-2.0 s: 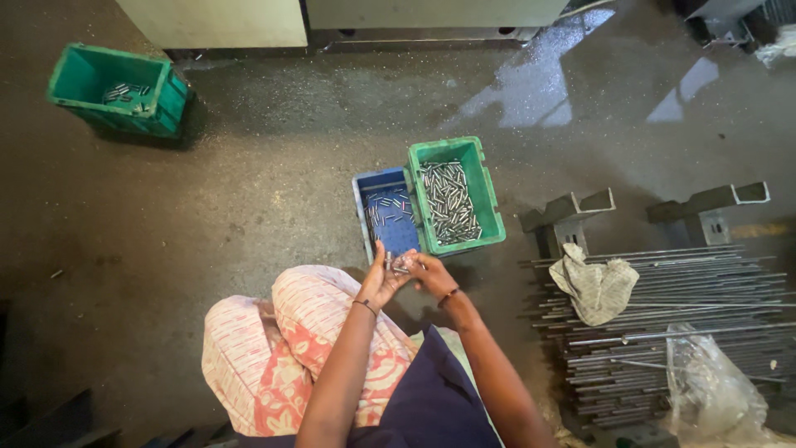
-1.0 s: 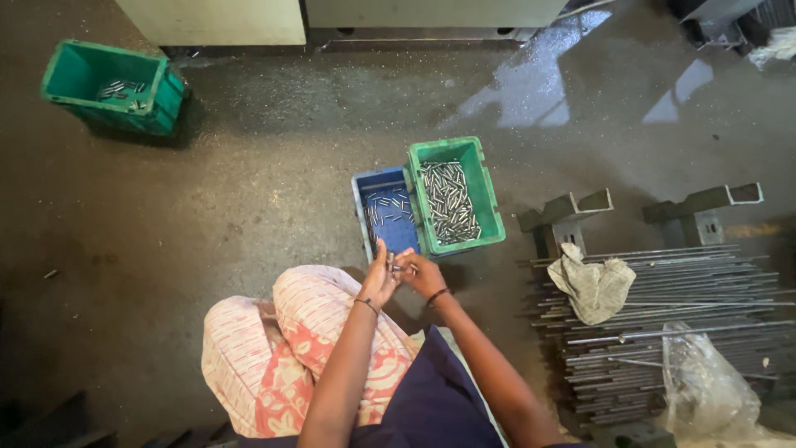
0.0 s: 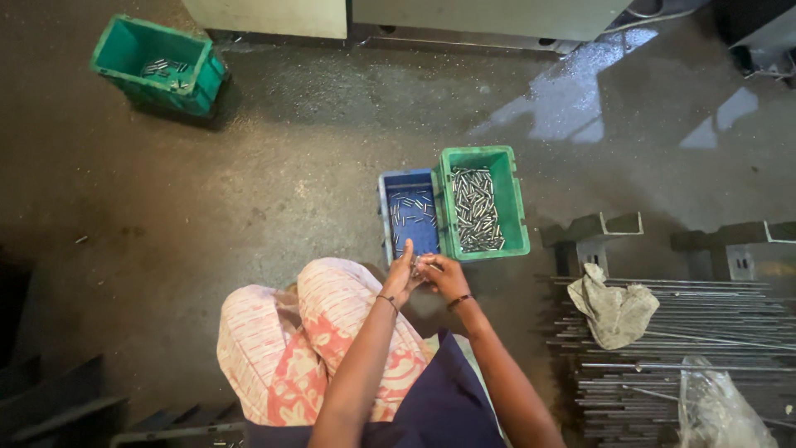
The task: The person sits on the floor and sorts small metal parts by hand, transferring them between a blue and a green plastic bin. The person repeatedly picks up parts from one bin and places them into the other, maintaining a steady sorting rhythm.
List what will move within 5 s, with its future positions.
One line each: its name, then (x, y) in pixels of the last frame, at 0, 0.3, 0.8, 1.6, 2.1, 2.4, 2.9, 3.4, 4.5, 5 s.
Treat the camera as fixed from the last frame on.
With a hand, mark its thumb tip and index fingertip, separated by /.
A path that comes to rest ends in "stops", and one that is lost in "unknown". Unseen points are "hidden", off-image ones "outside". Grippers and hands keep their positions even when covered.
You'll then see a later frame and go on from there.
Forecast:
handful of small metal pins: (417, 266) (393, 261) (396, 265) (400, 269) (398, 267) (397, 267) (421, 264) (425, 271) (408, 272) (410, 270)
left hand: (409, 236)/(432, 254) (382, 233)/(404, 244) (384, 239)/(401, 249) (389, 246)/(399, 262) (389, 243)/(401, 256) (387, 239)/(402, 253) (404, 236)/(420, 234) (408, 239)/(430, 257) (395, 237)/(413, 259) (397, 237)/(419, 254)
right hand: (420, 265)/(418, 260) (416, 256)/(410, 257) (452, 233)/(462, 214) (456, 244)/(449, 227) (497, 214)/(503, 213) (506, 196)/(497, 197) (434, 253)/(427, 247) (439, 253)/(438, 252) (427, 264)/(417, 271) (413, 269)/(413, 265)

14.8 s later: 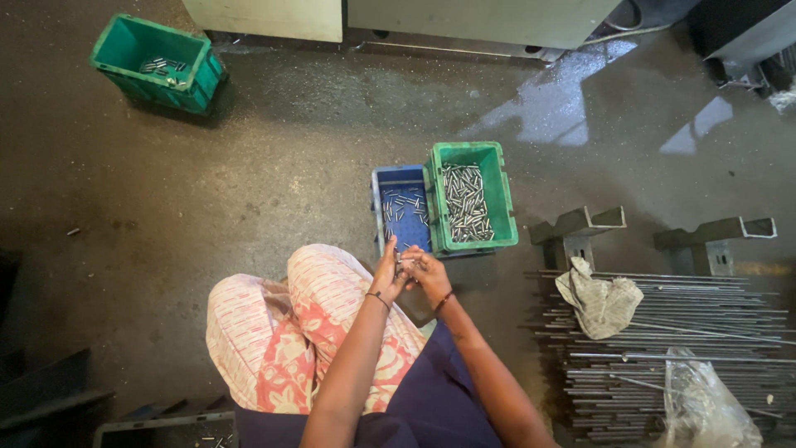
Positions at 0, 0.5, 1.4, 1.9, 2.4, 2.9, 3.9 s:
left hand: (393, 229)/(419, 243) (389, 228)/(412, 243) (379, 226)/(411, 236) (393, 225)/(415, 241) (382, 223)/(404, 239) (380, 225)/(409, 237) (374, 238)/(394, 249)
right hand: (405, 263)/(402, 256) (403, 261)/(398, 257) (403, 259)/(401, 254) (401, 255)/(397, 250) (405, 248)/(399, 255) (405, 253)/(398, 249) (425, 216)/(428, 204)

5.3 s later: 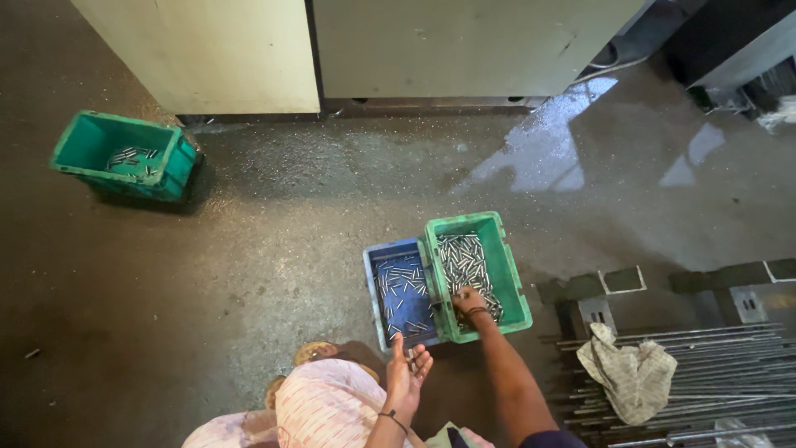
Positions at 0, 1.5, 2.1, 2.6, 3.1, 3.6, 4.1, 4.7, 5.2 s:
handful of small metal pins: (412, 361) (429, 333) (417, 350) (418, 354) (412, 350) (416, 352) (417, 353) (414, 356) (415, 360)
left hand: (395, 334)/(416, 347) (396, 319)/(420, 316) (401, 319)/(424, 324) (409, 322)/(430, 335) (397, 317)/(415, 330) (402, 320)/(418, 333) stops
right hand: (446, 289)/(449, 286) (465, 306)/(452, 310) (442, 326)/(436, 321) (434, 334)/(429, 327) (428, 344)/(430, 342) (429, 343)/(428, 334) (429, 343)/(426, 333) (423, 342)/(420, 334) (420, 345)/(426, 346)

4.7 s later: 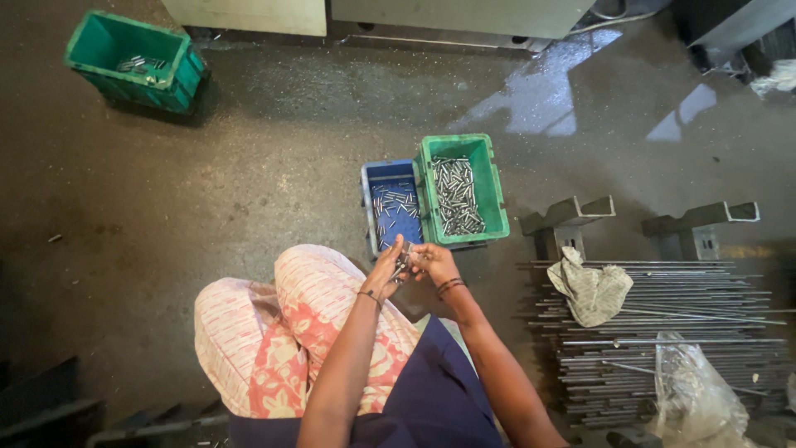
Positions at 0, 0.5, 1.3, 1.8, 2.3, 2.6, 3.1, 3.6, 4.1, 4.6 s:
handful of small metal pins: (402, 264) (402, 267) (388, 250) (395, 257) (397, 258) (392, 261) (389, 254) (397, 258) (393, 256) (392, 249)
left hand: (401, 232)/(414, 247) (398, 230)/(409, 247) (374, 223)/(394, 236) (381, 227)/(401, 243) (389, 227)/(406, 243) (380, 227)/(393, 243) (370, 225)/(387, 236) (384, 226)/(409, 243) (375, 222)/(395, 242) (372, 222)/(391, 237)
right hand: (410, 253)/(409, 247) (407, 254)/(413, 257) (388, 267)/(399, 259) (407, 252)/(403, 244) (402, 250)/(399, 244) (394, 256)/(395, 254) (399, 265)/(402, 254) (402, 254)/(400, 248) (413, 250)/(405, 255) (395, 256)/(402, 254)

